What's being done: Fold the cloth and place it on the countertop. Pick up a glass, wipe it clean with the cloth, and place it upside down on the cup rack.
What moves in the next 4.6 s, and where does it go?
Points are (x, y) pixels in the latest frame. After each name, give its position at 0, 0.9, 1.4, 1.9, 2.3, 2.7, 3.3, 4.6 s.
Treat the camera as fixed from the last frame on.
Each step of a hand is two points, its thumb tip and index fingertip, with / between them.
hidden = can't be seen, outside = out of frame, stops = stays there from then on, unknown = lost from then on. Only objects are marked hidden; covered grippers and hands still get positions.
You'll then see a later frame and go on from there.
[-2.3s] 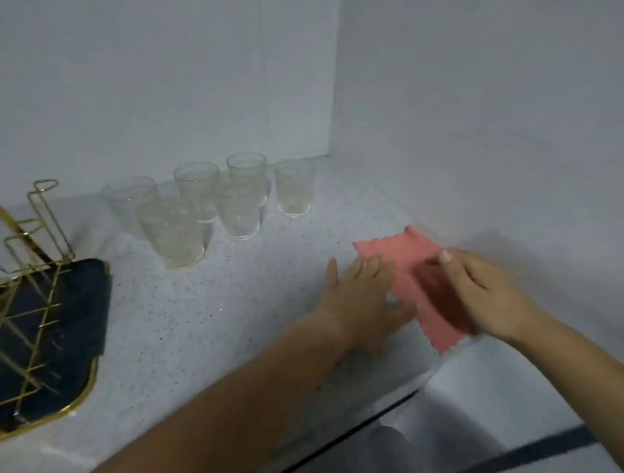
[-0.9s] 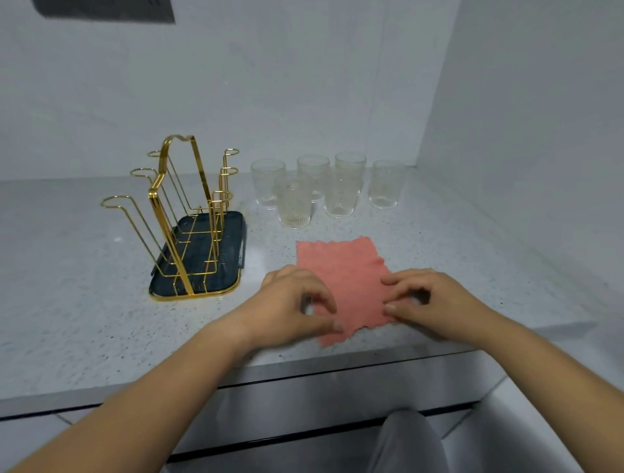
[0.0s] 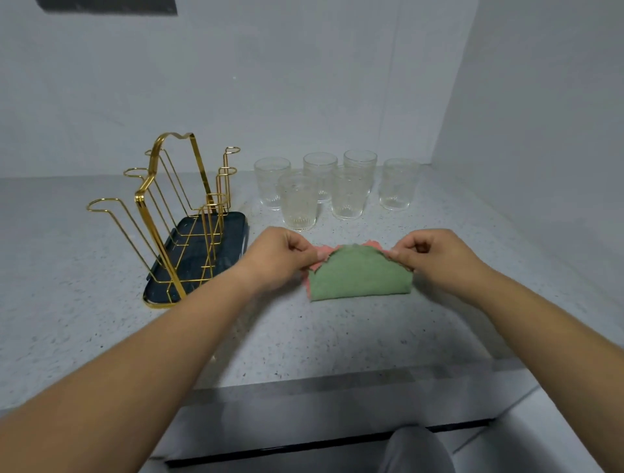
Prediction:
pink and green cloth: (358, 273) (351, 269) (357, 258) (373, 239) (374, 236) (375, 224) (319, 227) (321, 238)
clear patterned glass: (298, 202) (298, 202) (298, 202) (299, 196) (303, 203) (327, 229) (302, 216) (302, 229)
left hand: (324, 254)/(316, 266) (331, 261)/(310, 252) (336, 238)/(321, 239) (324, 207)/(278, 189) (324, 208)/(290, 191) (338, 231)/(331, 212) (311, 210)/(323, 222) (297, 206)/(325, 209)
right hand: (387, 253)/(392, 261) (354, 254)/(357, 239) (363, 229)/(375, 236) (382, 208)/(369, 215) (390, 206)/(373, 210) (393, 195)/(370, 198) (317, 207)/(326, 179) (321, 224)/(328, 188)

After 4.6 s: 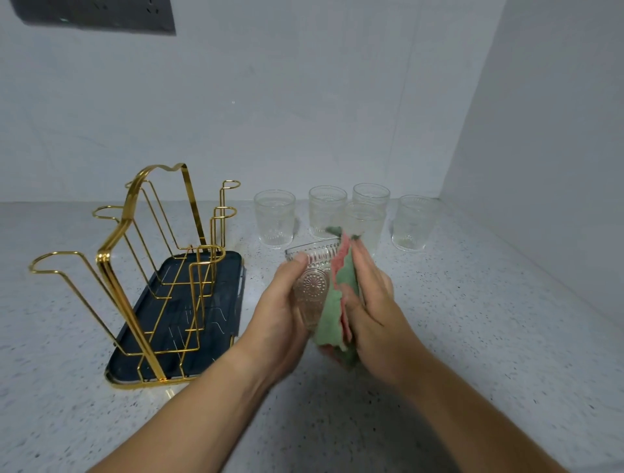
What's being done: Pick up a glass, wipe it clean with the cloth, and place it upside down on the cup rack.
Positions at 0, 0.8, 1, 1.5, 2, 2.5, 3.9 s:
pink and green cloth: (339, 297) (340, 300) (341, 273) (340, 281) (340, 279) (345, 286) (372, 293)
clear patterned glass: (314, 283) (322, 273) (322, 289) (323, 285) (324, 284) (332, 283) (336, 315)
left hand: (310, 256)/(341, 259) (323, 255)/(325, 261) (318, 246)/(337, 252) (301, 253)/(352, 258) (292, 250)/(348, 254) (307, 253)/(353, 264) (341, 262)/(367, 277)
right hand: (340, 281)/(347, 235) (319, 286)/(348, 233) (341, 237)/(331, 227) (337, 250)/(351, 220) (348, 245)/(341, 221) (351, 254)/(343, 240) (365, 327)/(370, 314)

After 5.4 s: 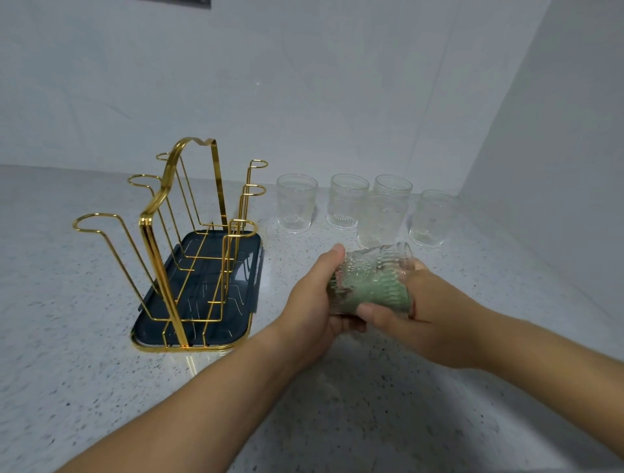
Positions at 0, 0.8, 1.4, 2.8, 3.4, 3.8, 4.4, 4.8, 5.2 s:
pink and green cloth: (375, 291) (384, 288) (363, 311) (371, 310) (373, 295) (374, 286) (370, 278) (372, 270) (372, 279)
clear patterned glass: (371, 280) (387, 283) (362, 304) (370, 306) (365, 286) (344, 274) (347, 278) (346, 269) (349, 278)
left hand: (346, 246)/(376, 275) (352, 245)/(386, 289) (336, 256)/(341, 292) (346, 252)/(345, 288) (334, 247)/(351, 286) (315, 240)/(341, 273) (325, 237)/(347, 271) (323, 239)/(334, 255) (328, 241)/(331, 270)
right hand: (353, 304)/(353, 322) (379, 279)/(384, 320) (345, 347)/(332, 337) (354, 352)/(344, 341) (360, 308)/(343, 308) (395, 275)/(361, 258) (370, 264)/(367, 299) (379, 240)/(365, 285) (382, 256)/(363, 295)

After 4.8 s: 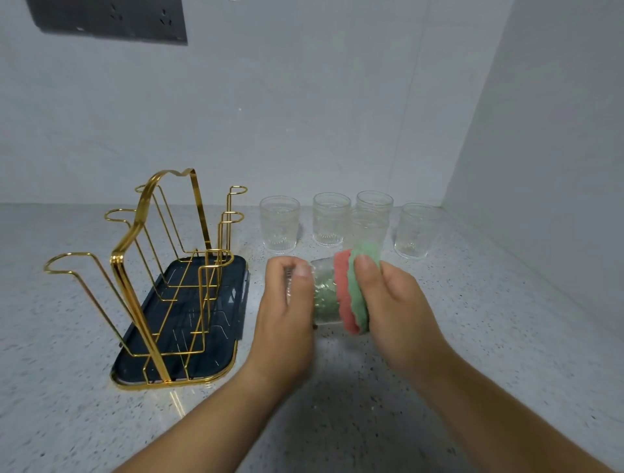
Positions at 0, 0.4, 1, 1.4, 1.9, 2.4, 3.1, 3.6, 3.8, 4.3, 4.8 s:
pink and green cloth: (351, 291) (353, 299) (354, 292) (372, 290) (375, 299) (367, 309) (372, 300) (414, 243) (400, 264) (391, 312) (396, 349)
clear patterned glass: (326, 291) (331, 299) (333, 295) (339, 294) (341, 300) (338, 303) (346, 311) (334, 281) (341, 288) (342, 288) (342, 297)
left hand: (301, 262)/(314, 277) (308, 263)/(314, 292) (311, 251)/(352, 296) (356, 308)/(334, 273) (364, 300)/(334, 283) (339, 265)/(334, 296) (378, 338)/(362, 280) (354, 296)/(328, 261) (350, 291)/(347, 274) (364, 279)/(369, 281) (380, 313)/(349, 273)
right hand: (356, 260)/(346, 306) (361, 275)/(346, 316) (360, 275)/(358, 313) (374, 254)/(361, 303) (381, 270)/(358, 310) (366, 288)/(363, 327) (367, 272)/(382, 318) (461, 219)/(418, 226) (436, 260)/(387, 258) (403, 309)/(363, 275) (398, 324)/(348, 309)

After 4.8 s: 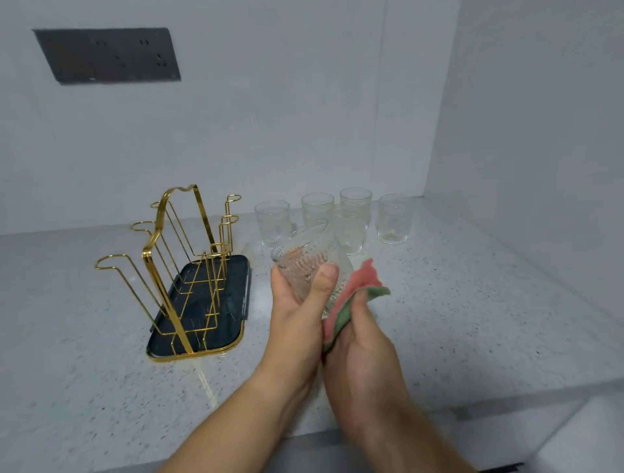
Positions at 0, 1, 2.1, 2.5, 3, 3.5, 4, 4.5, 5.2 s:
pink and green cloth: (351, 297) (365, 282) (385, 294) (384, 313) stops
clear patterned glass: (312, 266) (325, 287) (321, 291) (306, 293) (278, 184) (156, 137) (123, 166) (156, 195) (169, 225)
left hand: (337, 273)/(318, 249) (344, 288)/(321, 266) (346, 303)/(314, 272) (324, 301)/(303, 270) (290, 200)/(249, 159) (147, 122)/(153, 113) (115, 162)/(118, 147) (151, 195)/(150, 179) (166, 231)/(162, 207)
right hand: (356, 282)/(315, 272) (373, 267)/(334, 260) (385, 312)/(376, 293) (368, 277)/(354, 279) (320, 182)/(281, 189) (145, 96)/(162, 105) (79, 132)/(116, 114) (121, 178)/(145, 153) (150, 214)/(158, 195)

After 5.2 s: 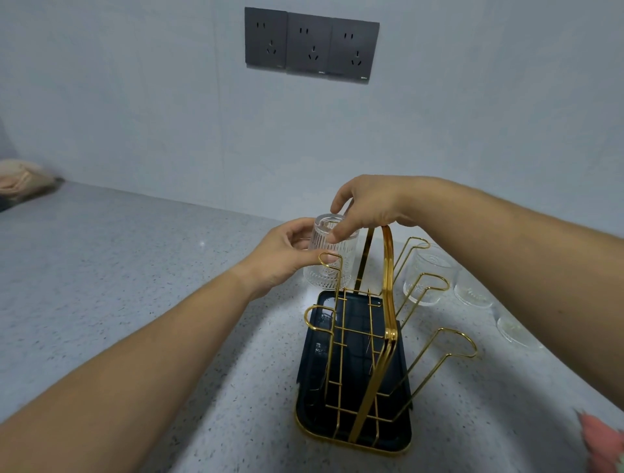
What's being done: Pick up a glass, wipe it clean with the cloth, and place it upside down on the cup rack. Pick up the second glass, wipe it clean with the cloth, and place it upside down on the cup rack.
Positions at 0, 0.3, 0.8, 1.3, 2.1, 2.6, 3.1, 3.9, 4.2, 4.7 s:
pink and green cloth: (605, 444) (605, 444) (605, 444) (605, 444) (605, 444) (605, 444) outside outside (580, 404) (544, 427)
clear patterned glass: (519, 326) (519, 326) (519, 326) (519, 326) (530, 315) (585, 341) (535, 379) (551, 386) (525, 377) (528, 368)
left hand: (331, 260)/(330, 228) (330, 262)/(330, 230) (319, 219)/(308, 197) outside (552, 332)/(526, 300) outside/(571, 309) (603, 401)/(550, 352) (592, 390)/(568, 363) (570, 368)/(547, 364) (578, 361)/(533, 361)
right hand: (327, 239)/(330, 214) (326, 238)/(329, 215) (409, 188)/(413, 178) outside (579, 324)/(561, 301) outside outside outside outside/(615, 389) outside/(584, 357)

